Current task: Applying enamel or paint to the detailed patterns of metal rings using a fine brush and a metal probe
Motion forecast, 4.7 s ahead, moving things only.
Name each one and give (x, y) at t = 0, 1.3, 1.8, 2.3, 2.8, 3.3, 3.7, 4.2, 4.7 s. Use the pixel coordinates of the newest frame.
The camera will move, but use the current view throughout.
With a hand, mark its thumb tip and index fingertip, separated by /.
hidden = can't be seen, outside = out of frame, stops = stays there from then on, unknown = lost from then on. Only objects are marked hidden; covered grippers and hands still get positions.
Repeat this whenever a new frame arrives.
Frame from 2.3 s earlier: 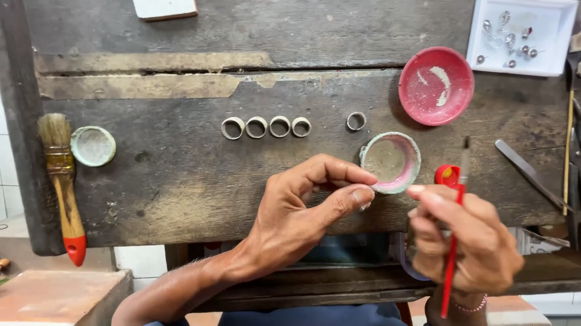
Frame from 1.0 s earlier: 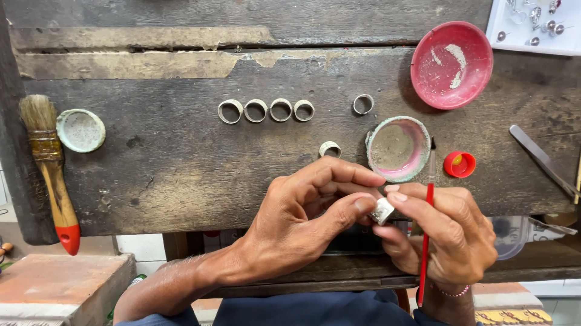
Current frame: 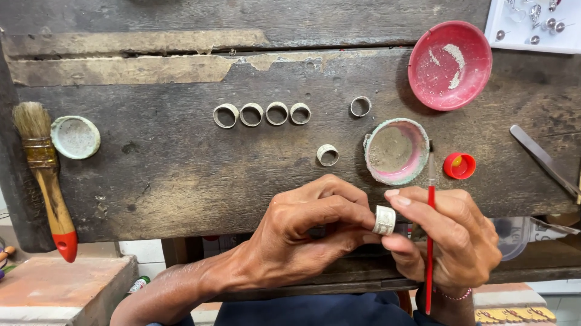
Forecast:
patterned silver ring: (384, 220) (354, 179) (358, 181) stops
fine red paintbrush: (430, 227) (473, 213) stops
left hand: (372, 235)/(375, 225) (350, 198)/(347, 193) (352, 202)/(351, 194) stops
right hand: (390, 242)/(403, 205) (439, 190)/(439, 185) (432, 188)/(434, 184) (437, 193)/(439, 186) (436, 194)/(439, 187) (433, 191)/(434, 185) (429, 188)/(431, 183) (429, 185)/(428, 182) (441, 193)/(440, 190)

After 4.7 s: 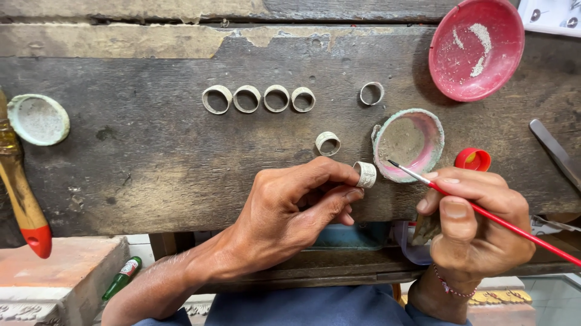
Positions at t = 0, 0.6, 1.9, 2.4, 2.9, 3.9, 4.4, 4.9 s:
patterned silver ring: (366, 175) (366, 179) (362, 184) (362, 183) (365, 189) (369, 193) (367, 192) (364, 191)
fine red paintbrush: (488, 215) (491, 238) (492, 237) (492, 236) (493, 240) (510, 251) (564, 199) (566, 246)
metal tweezers: (566, 161) (566, 161) (566, 161) (566, 161) (566, 161) (566, 161) (563, 158) (550, 191)
left hand: (358, 199)/(357, 190) (360, 200)/(353, 197) (360, 205)/(351, 197) (353, 197)/(358, 187) (358, 203)/(357, 186) (363, 215)/(359, 202) (365, 214)/(360, 203) (358, 210)/(356, 203)
right hand: (453, 192)/(452, 187) (462, 218)/(463, 211) (461, 216)/(462, 207) (464, 218)/(465, 208) (461, 219)/(460, 207) (494, 206)/(494, 193) (560, 160)/(572, 150) outside/(557, 231)

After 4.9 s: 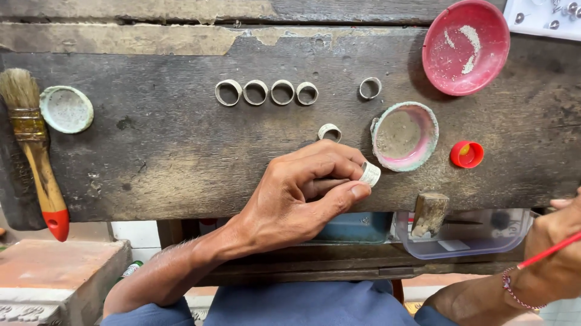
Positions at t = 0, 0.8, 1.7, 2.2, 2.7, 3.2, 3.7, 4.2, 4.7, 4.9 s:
fine red paintbrush: (567, 242) (540, 248) (451, 233) stops
metal tweezers: (548, 184) (533, 230) (466, 236) stops
left hand: (363, 193)/(362, 187) (364, 191)/(365, 184) (368, 194)/(373, 188) stops
right hand: outside/(558, 227) (525, 217)/(495, 206) (427, 217)/(430, 209) stops

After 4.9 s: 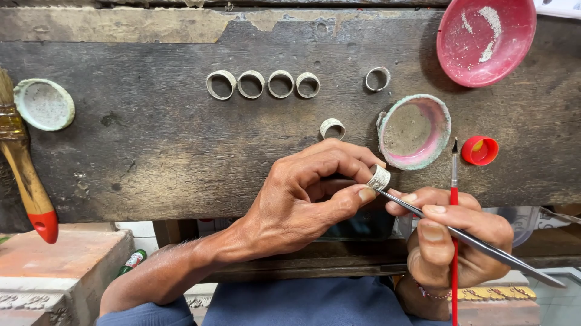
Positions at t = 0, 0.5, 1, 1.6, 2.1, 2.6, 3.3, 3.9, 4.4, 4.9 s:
patterned silver ring: (379, 177) (379, 178) (378, 180) (378, 182) (381, 185) (382, 185) (383, 184) (381, 183) (380, 186) (377, 189)
left hand: (367, 192)/(373, 191) (367, 192)/(373, 191) (367, 193)/(373, 192) (369, 194)/(374, 195) (373, 200)/(374, 196) (372, 201)/(374, 196) (372, 200)/(374, 195) (371, 200)/(374, 195) (371, 200)/(370, 200) (367, 199)/(365, 202)
right hand: (428, 219)/(432, 211) (424, 219)/(427, 212) (426, 220)/(429, 213) (429, 228)/(426, 212) (441, 230)/(448, 213) (440, 226)/(444, 212) (438, 223)/(441, 214) (442, 230)/(437, 214) (435, 227)/(440, 217) (429, 230)/(434, 219)

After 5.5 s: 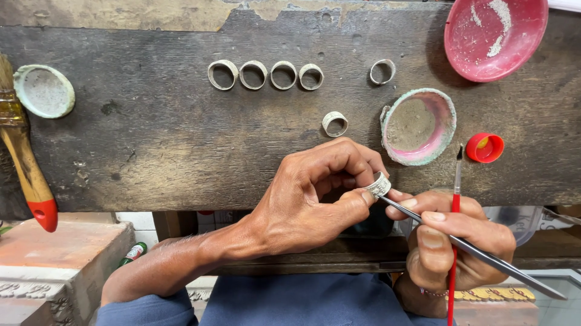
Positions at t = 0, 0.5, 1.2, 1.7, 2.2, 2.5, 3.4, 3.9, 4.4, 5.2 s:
fine red paintbrush: (455, 237) (452, 238) (453, 240) (453, 237) (455, 238) (457, 239) (468, 243) (471, 242) (469, 240) (468, 238)
metal tweezers: (471, 248) (470, 250) (471, 251) (471, 250) (477, 246) (480, 245) (485, 246) stops
left hand: (373, 192)/(365, 197) (368, 194)/(363, 198) (370, 194)/(364, 199) (370, 195)/(364, 200) (370, 196)/(367, 199) (367, 197)/(367, 200) (374, 201)/(368, 202) (380, 200)/(369, 204) (379, 199)/(374, 201) (379, 200)/(380, 197)
right hand: (427, 225)/(433, 219) (424, 228)/(427, 220) (426, 229)/(427, 221) (426, 227)/(427, 221) (433, 226)/(433, 215) (437, 232)/(433, 215) (444, 228)/(452, 218) (451, 228)/(459, 216) (446, 224)/(444, 214) (446, 229)/(445, 214)

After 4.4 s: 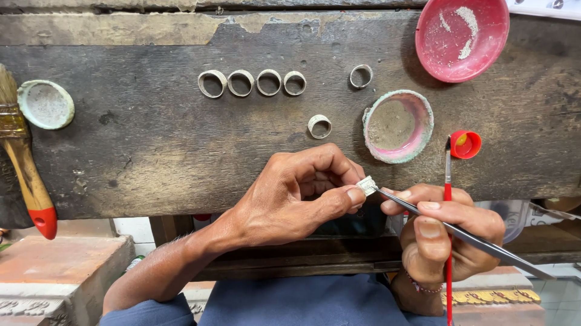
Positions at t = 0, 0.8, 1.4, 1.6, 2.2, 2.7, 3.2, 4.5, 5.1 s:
fine red paintbrush: (448, 231) (448, 229) (449, 229) (449, 229) (447, 228) (446, 228) (443, 228) (428, 232) (430, 228)
metal tweezers: (463, 235) (464, 234) (465, 235) (465, 235) (464, 236) (462, 235) (460, 237) (446, 247) (451, 241)
left hand: (361, 194)/(357, 196) (361, 195)/(363, 192) (360, 194)/(363, 191) (358, 194)/(362, 192) (354, 193)/(355, 193) (352, 192)/(354, 192) (346, 192)/(350, 194) stops
right hand: (427, 217)/(425, 207) (427, 220)/(426, 206) (430, 217)/(433, 206) (428, 218)/(437, 206) (428, 220)/(439, 209) (426, 219)/(439, 210) (423, 221)/(433, 209) (403, 225)/(405, 218) (408, 219)/(408, 210)

